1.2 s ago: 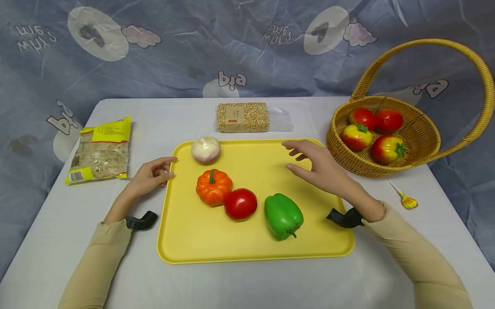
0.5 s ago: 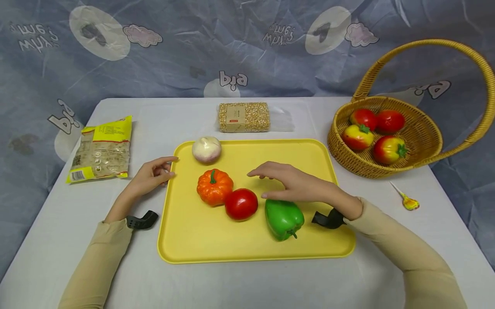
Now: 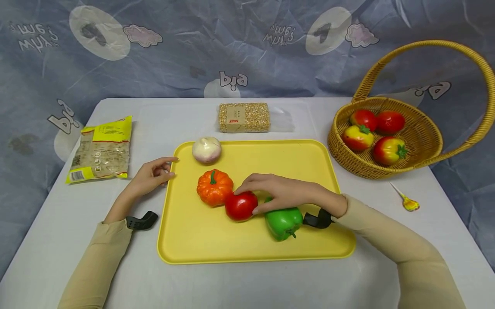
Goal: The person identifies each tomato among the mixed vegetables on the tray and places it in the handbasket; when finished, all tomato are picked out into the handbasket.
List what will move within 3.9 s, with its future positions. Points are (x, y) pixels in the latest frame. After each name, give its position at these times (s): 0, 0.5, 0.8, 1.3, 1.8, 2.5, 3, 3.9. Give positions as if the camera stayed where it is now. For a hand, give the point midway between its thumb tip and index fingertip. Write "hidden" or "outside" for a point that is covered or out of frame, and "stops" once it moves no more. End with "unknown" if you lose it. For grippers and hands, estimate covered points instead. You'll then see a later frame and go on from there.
red tomato: (241, 205) (241, 213) (241, 212) (243, 198) (266, 186) (312, 169) (351, 147) (363, 146)
right hand: (249, 205) (243, 214) (243, 214) (246, 200) (271, 187) (320, 170) (361, 147) (370, 144)

